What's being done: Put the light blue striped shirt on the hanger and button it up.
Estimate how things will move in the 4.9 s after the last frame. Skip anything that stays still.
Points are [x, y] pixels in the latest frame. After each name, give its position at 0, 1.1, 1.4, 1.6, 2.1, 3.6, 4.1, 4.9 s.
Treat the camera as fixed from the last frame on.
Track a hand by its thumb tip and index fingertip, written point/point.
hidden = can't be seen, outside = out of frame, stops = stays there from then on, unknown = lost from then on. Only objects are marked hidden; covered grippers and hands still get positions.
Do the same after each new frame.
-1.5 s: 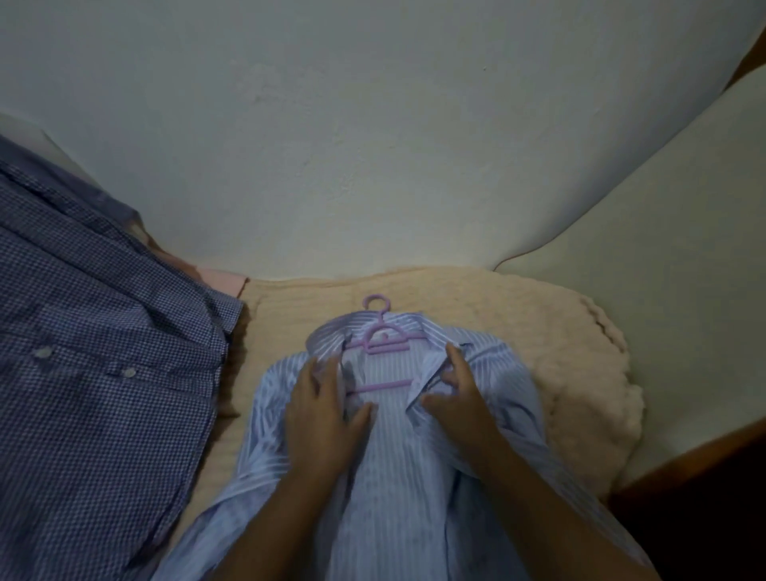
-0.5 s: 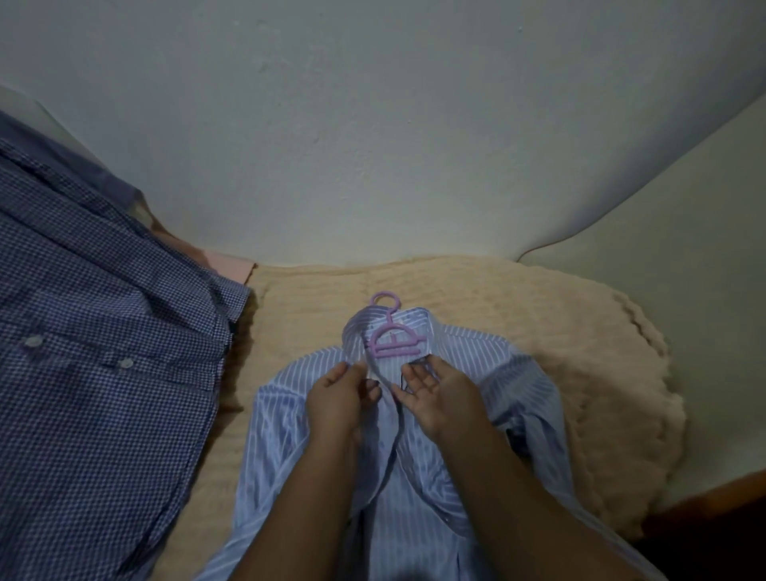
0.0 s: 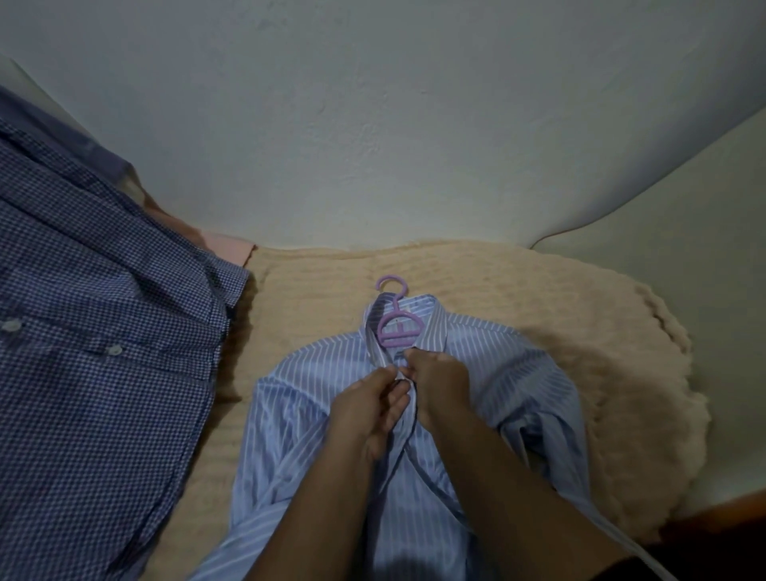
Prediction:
light blue striped shirt: [407, 473] [412, 473] [411, 473] [411, 475] [412, 473] [406, 496] [407, 498] [408, 509]
left hand: [396, 371]/[404, 373] [410, 376]/[410, 369] [399, 373]/[414, 376] [400, 370]/[412, 377] [407, 370]/[411, 380] [394, 411]/[402, 427] [406, 416]/[411, 435] [398, 423]/[398, 440]
right hand: [403, 353]/[399, 358] [411, 357]/[409, 360] [416, 367]/[423, 384] [411, 376]/[406, 371] [415, 360]/[411, 369] [413, 409]/[414, 418] [423, 412]/[414, 426] [417, 417]/[423, 400]

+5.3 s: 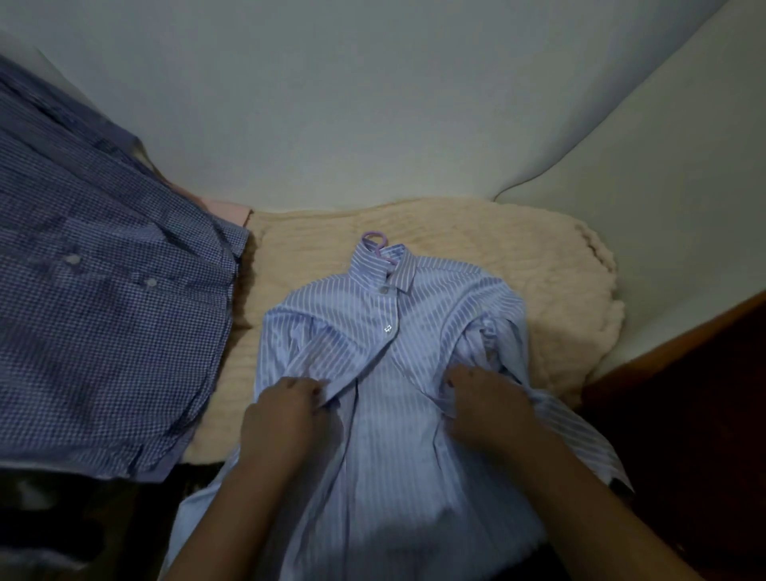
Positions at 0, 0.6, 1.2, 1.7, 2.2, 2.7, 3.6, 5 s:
light blue striped shirt: [389, 407] [397, 417] [394, 408] [393, 405] [395, 411] [396, 410] [390, 362] [384, 339]
purple plastic hanger: [377, 242] [377, 242] [377, 242] [377, 242] [377, 242] [377, 242] [374, 219] [369, 189]
left hand: [335, 400]/[320, 387] [385, 417]/[370, 412] [384, 384]/[382, 402] [382, 376]/[395, 377] [393, 376]/[393, 386] [387, 377]/[392, 381] [355, 310]/[328, 258] [311, 367]/[288, 367]
right hand: [440, 408]/[451, 381] [413, 415]/[402, 429] [409, 370]/[410, 384] [401, 375]/[399, 380] [394, 364]/[399, 363] [398, 365]/[410, 363] [423, 299]/[435, 239] [445, 385]/[468, 353]

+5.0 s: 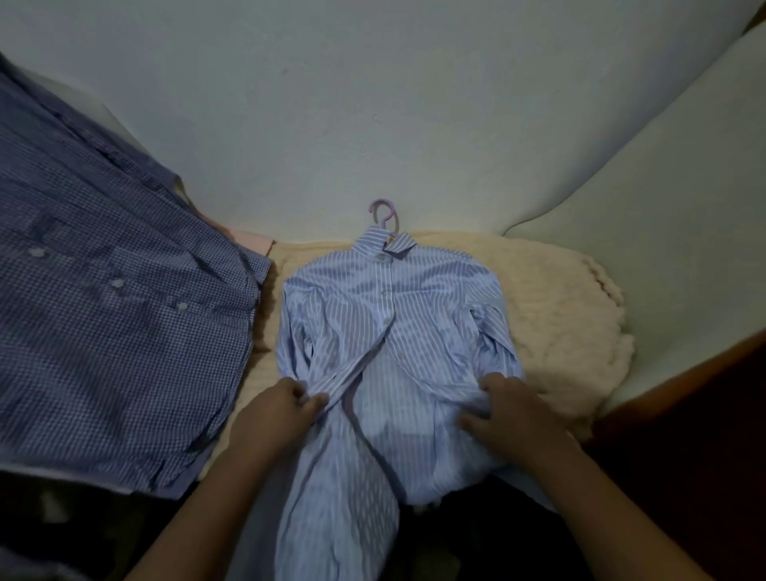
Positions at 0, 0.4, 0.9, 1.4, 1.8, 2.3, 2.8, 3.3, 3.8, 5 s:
light blue striped shirt: [395, 365] [395, 388] [401, 376] [394, 366] [382, 361] [385, 358] [387, 356] [389, 362] [393, 377] [393, 385]
left hand: [325, 391]/[302, 390] [356, 401]/[345, 408] [381, 387]/[375, 400] [379, 371]/[377, 372] [370, 370]/[377, 375] [374, 366]/[381, 370] [386, 367]/[386, 376] [385, 366]/[380, 379] [396, 423]/[384, 434] [380, 413]/[391, 420]
right hand: [454, 412]/[477, 382] [426, 416]/[441, 403] [432, 382]/[426, 379] [405, 366]/[401, 359] [390, 365]/[391, 372] [395, 364]/[388, 368] [391, 356]/[391, 348] [396, 361]/[401, 352] [415, 407]/[407, 399] [396, 413]/[391, 423]

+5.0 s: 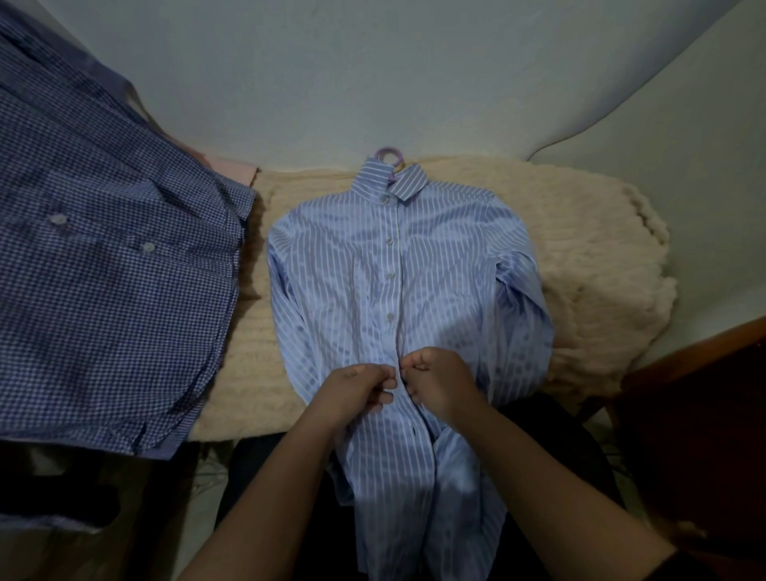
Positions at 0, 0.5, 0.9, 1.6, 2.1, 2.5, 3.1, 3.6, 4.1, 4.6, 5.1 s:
light blue striped shirt: [401, 335] [402, 336] [402, 336] [403, 337] [402, 337] [402, 334] [403, 321] [408, 291] [410, 296] [412, 291] [409, 290]
left hand: [387, 366]/[399, 373] [399, 370]/[399, 384] [403, 372]/[399, 388] [402, 378]/[399, 386] [392, 375]/[396, 383] [393, 371]/[397, 381] [346, 310]/[345, 336] [394, 280]/[361, 220] [407, 289]/[399, 249] [408, 294]/[401, 265] [392, 285]/[374, 263]
right hand: [405, 366]/[399, 379] [408, 368]/[399, 377] [403, 364]/[396, 360] [400, 363]/[400, 367] [403, 364]/[403, 362] [408, 361]/[408, 361] [452, 296]/[455, 284] [437, 265]/[449, 217] [423, 263]/[422, 238] [420, 282]/[435, 267] [411, 286]/[431, 273]

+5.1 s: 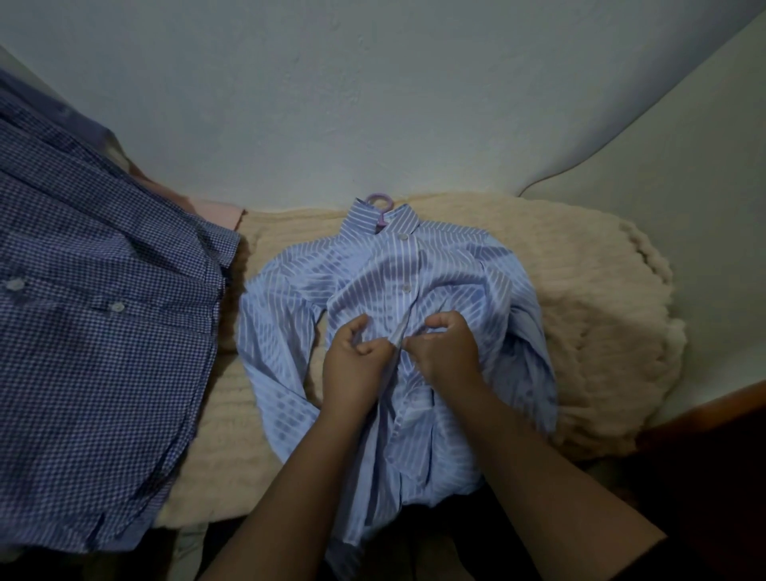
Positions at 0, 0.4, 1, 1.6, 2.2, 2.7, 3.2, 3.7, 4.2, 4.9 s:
light blue striped shirt: [401, 341] [403, 338] [403, 338] [403, 346] [406, 366] [410, 370] [414, 373] [418, 375] [417, 379] [415, 382]
left hand: [382, 337]/[363, 312] [386, 335]/[372, 316] [400, 355]/[382, 331] [379, 365]/[360, 346] [382, 427]/[376, 396] [400, 444]/[381, 384] [388, 429]/[368, 391] [403, 441]/[381, 399] [409, 440]/[388, 412] [410, 452]/[384, 415]
right hand: [402, 337]/[424, 323] [404, 342]/[422, 331] [413, 346]/[408, 336] [421, 394]/[424, 374] [439, 447]/[454, 420] [493, 460]/[465, 424] [460, 430]/[432, 406] [435, 433]/[445, 417] [439, 439]/[445, 427] [416, 434]/[407, 421]

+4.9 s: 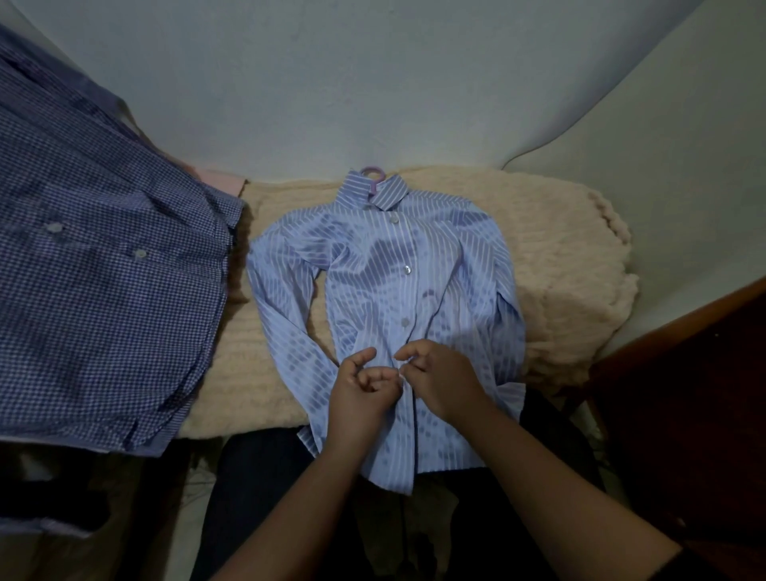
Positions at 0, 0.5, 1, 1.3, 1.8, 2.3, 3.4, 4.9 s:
light blue striped shirt: [402, 321] [402, 321] [402, 320] [401, 321] [402, 321] [393, 285] [388, 292] [385, 288]
left hand: [397, 379]/[374, 350] [402, 384]/[378, 351] [409, 379]/[385, 349] [398, 378]/[380, 355] [385, 346]/[367, 323] [356, 174]/[343, 168] [333, 190]/[356, 162] [333, 210]/[320, 195]
right hand: [402, 363]/[395, 354] [406, 367]/[415, 356] [409, 360]/[434, 352] [404, 366]/[426, 354] [411, 364]/[406, 330] [419, 193]/[414, 188] [396, 166]/[388, 169] [426, 195]/[422, 193]

